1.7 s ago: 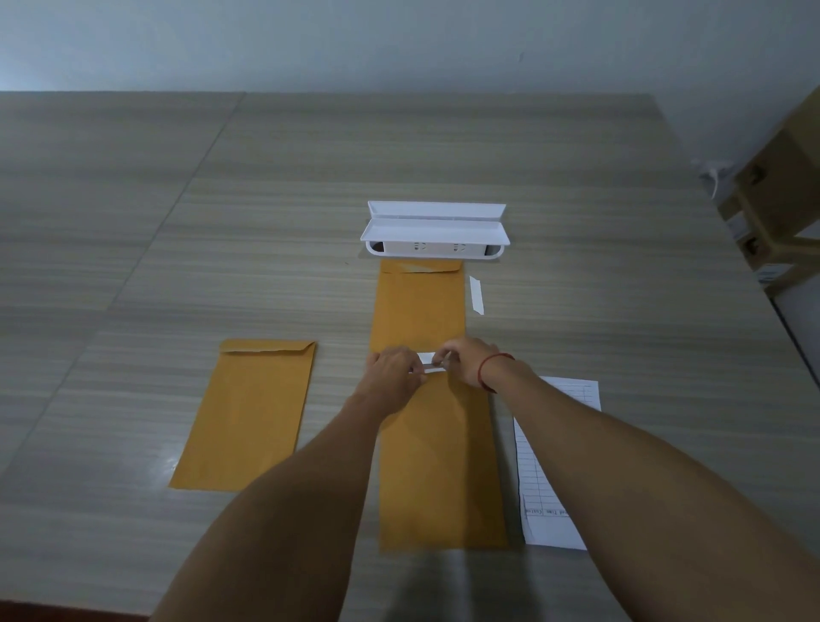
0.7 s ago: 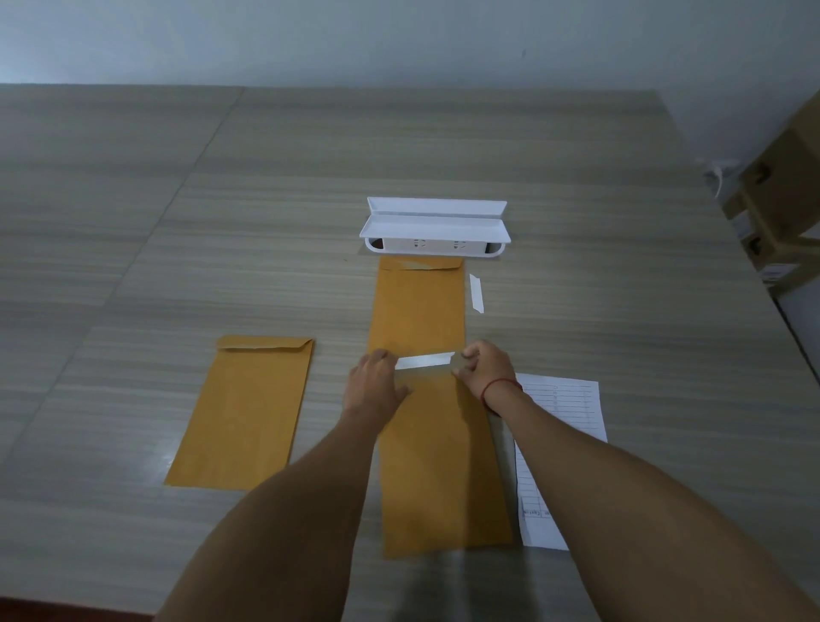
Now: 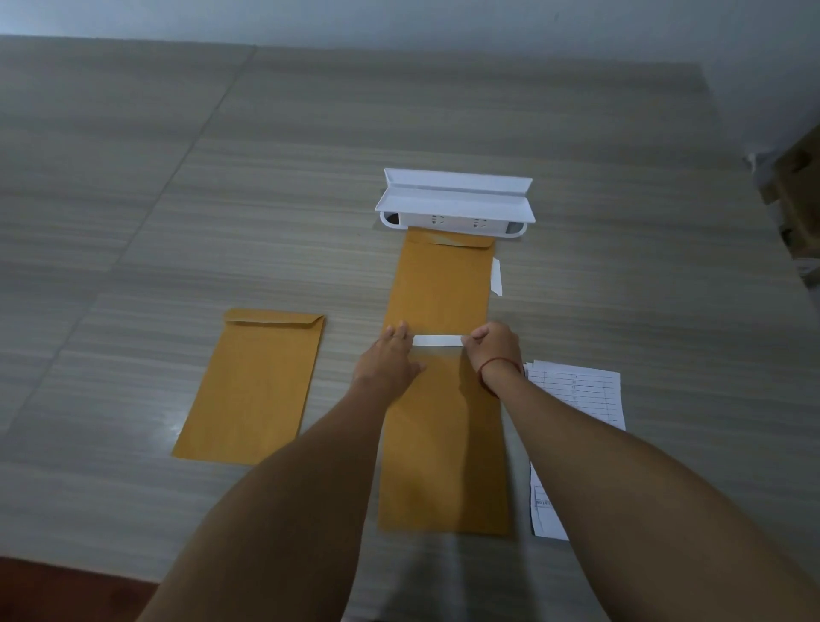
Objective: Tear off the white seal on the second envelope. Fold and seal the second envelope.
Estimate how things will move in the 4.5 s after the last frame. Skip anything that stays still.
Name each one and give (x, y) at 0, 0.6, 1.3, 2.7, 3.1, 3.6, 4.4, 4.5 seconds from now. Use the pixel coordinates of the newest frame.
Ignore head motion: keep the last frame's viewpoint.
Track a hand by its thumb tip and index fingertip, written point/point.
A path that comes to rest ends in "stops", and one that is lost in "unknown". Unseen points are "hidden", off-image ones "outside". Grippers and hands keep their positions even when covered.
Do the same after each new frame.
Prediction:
yellow-brown envelope: (443, 433) (443, 433) (445, 438) (448, 444) (444, 382) (442, 290) stops
white seal strip: (438, 341) (439, 346) (516, 303) stops
left hand: (423, 360)/(407, 320) (423, 362)/(407, 323) (433, 368)/(422, 326) (439, 432)/(384, 411) (436, 358)/(395, 354) (429, 272)/(395, 256) (398, 284)/(375, 275) (381, 297)/(356, 283)
right hand: (468, 333)/(468, 340) (468, 345)/(461, 344) (520, 332)/(515, 323) (491, 429)/(503, 412) (486, 356)/(486, 347) (481, 280)/(478, 274) (443, 283)/(451, 288) (421, 295)/(431, 295)

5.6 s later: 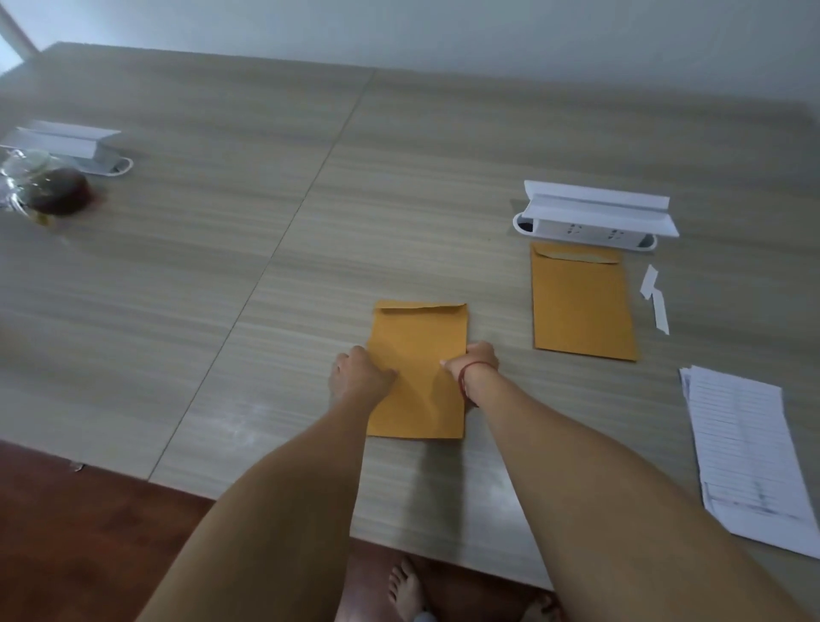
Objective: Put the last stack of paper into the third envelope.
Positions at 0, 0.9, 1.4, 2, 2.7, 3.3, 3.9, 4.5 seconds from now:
yellow-brown envelope: (418, 369) (627, 442) (644, 451) (666, 451) (731, 466) stops
stack of printed white sheets: (748, 455) (748, 455) (748, 455) (748, 455) outside outside outside outside
left hand: (395, 366)/(361, 355) (581, 428)/(550, 399) (606, 411)/(574, 356) (606, 391)/(580, 351) (732, 465)/(715, 443) (753, 468)/(727, 438) (745, 463)/(694, 426) (740, 463)/(682, 423)
right hand: (438, 362)/(456, 356) (655, 432)/(655, 434) (637, 405)/(635, 371) (661, 391)/(645, 354) (770, 460)/(789, 462) (773, 464)/(786, 458) stops

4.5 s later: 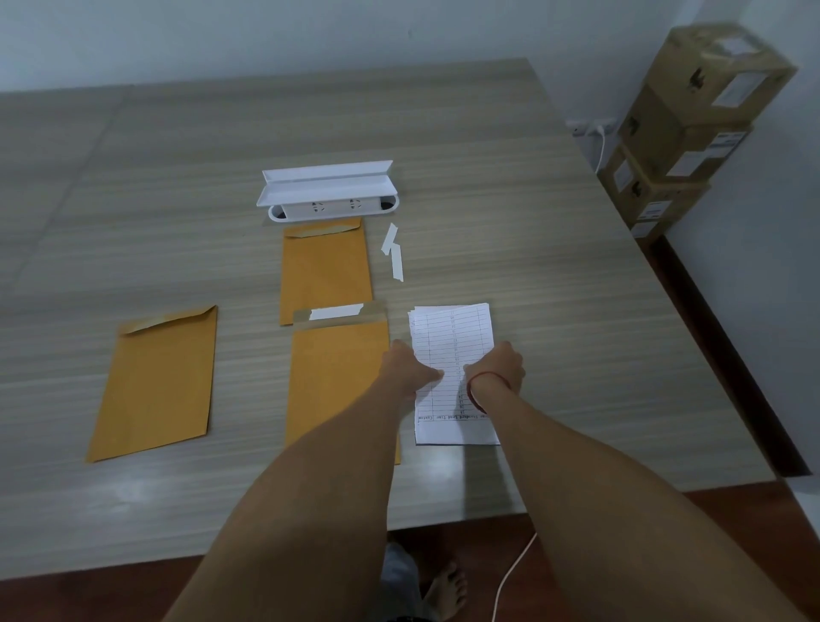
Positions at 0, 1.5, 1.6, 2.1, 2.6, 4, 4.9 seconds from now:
yellow-brown envelope: (341, 382) (341, 382) (341, 382) (341, 382) (341, 382) (320, 372) (329, 365)
stack of printed white sheets: (455, 372) (451, 366) (449, 365) (410, 345) (336, 322) (366, 252) (355, 287)
left hand: (443, 375)/(410, 356) (444, 367)/(407, 355) (442, 355)/(410, 357) (383, 325)/(378, 327) (294, 304)/(297, 304) (337, 349)/(332, 333) (335, 315)/(336, 317)
right hand: (475, 367)/(492, 356) (478, 349)/(487, 345) (482, 346)/(479, 343) (436, 325)/(448, 314) (360, 326)/(363, 330) (380, 277)/(380, 272) (373, 301)/(377, 292)

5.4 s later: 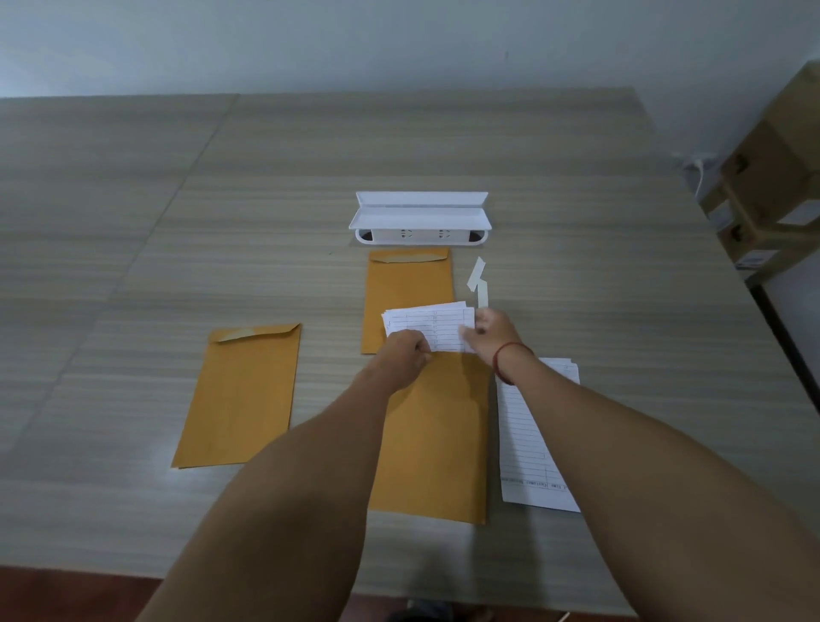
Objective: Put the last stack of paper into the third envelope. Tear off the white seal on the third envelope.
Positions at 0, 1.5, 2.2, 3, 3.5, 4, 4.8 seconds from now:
yellow-brown envelope: (433, 431) (428, 441) (426, 454) (420, 456) (427, 458) (434, 471) (435, 492)
white seal strip: (424, 354) (424, 354) (424, 354) (411, 366) (487, 332) stops
left hand: (423, 353)/(424, 356) (420, 363)/(415, 362) (412, 391)/(388, 348) (409, 395)/(386, 346) (411, 393)/(390, 347) (416, 405)/(411, 370) (406, 440)/(410, 396)
right hand: (461, 329)/(463, 317) (449, 367)/(442, 363) (443, 370)/(450, 361) (430, 361)/(428, 360) (495, 343)/(486, 344) (472, 374)/(453, 351) (448, 443)/(424, 398)

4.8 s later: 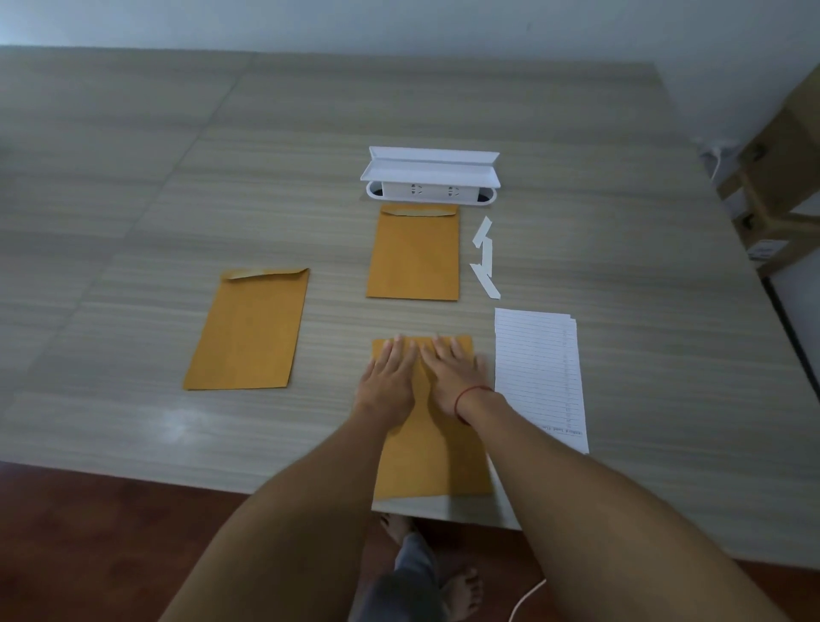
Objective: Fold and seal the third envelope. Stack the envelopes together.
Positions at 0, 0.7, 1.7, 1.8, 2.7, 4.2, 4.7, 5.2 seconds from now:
yellow-brown envelope: (429, 415) (421, 406) (417, 252) (416, 248) (406, 238) stops
yellow-brown envelope: (251, 328) (251, 328) (251, 328) (251, 328) (273, 330) (414, 381) (413, 373) (417, 372)
left hand: (405, 376)/(411, 337) (400, 379)/(363, 364) (406, 231)/(374, 227) (403, 229)/(376, 224) (248, 303)/(219, 306) (401, 369)/(364, 338) (413, 344)/(384, 288) (432, 327)/(418, 305)
right hand: (445, 381)/(424, 340) (464, 376)/(471, 360) (452, 239)/(450, 234) (454, 236)/(447, 233) (285, 310)/(295, 316) (456, 363)/(460, 343) (442, 326)/(450, 289) (499, 322)/(485, 303)

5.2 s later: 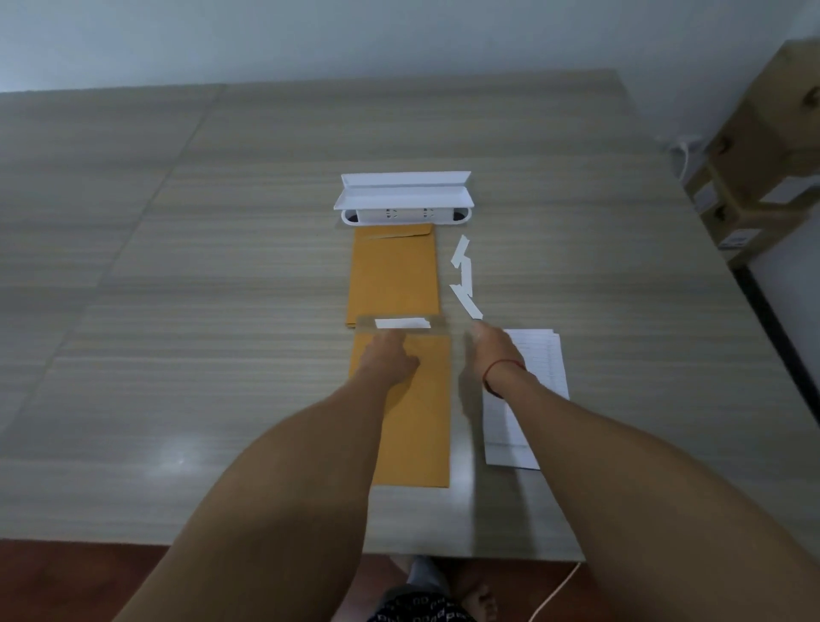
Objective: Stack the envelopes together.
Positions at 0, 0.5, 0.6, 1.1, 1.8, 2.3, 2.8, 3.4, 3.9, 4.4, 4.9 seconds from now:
yellow-brown envelope: (405, 407) (408, 404) (408, 404) (408, 404) (408, 404) (392, 391) (402, 398) (410, 408) (414, 400) (405, 384) (417, 378)
stack of printed white sheets: (523, 400) (540, 404) (540, 405) (521, 382) (404, 316) (408, 259) (409, 265) (415, 266) (424, 267) (412, 279) (410, 274)
left hand: (418, 356)/(402, 334) (510, 397)/(504, 395) (510, 401)/(498, 396) (488, 361)/(480, 365) (368, 320)/(369, 329) (397, 366)/(384, 337) (399, 366)/(389, 341) (400, 375)/(395, 350) (398, 361)/(394, 349) (397, 327)/(396, 331) (395, 322)/(395, 326)
right hand: (484, 346)/(469, 327) (553, 400)/(569, 397) (542, 400)/(559, 401) (536, 384)/(534, 374) (438, 333)/(433, 332) (440, 284)/(438, 279) (434, 291)/(433, 286) (439, 296)/(439, 290) (445, 298)/(445, 293) (439, 314)/(436, 305) (438, 293)/(441, 299)

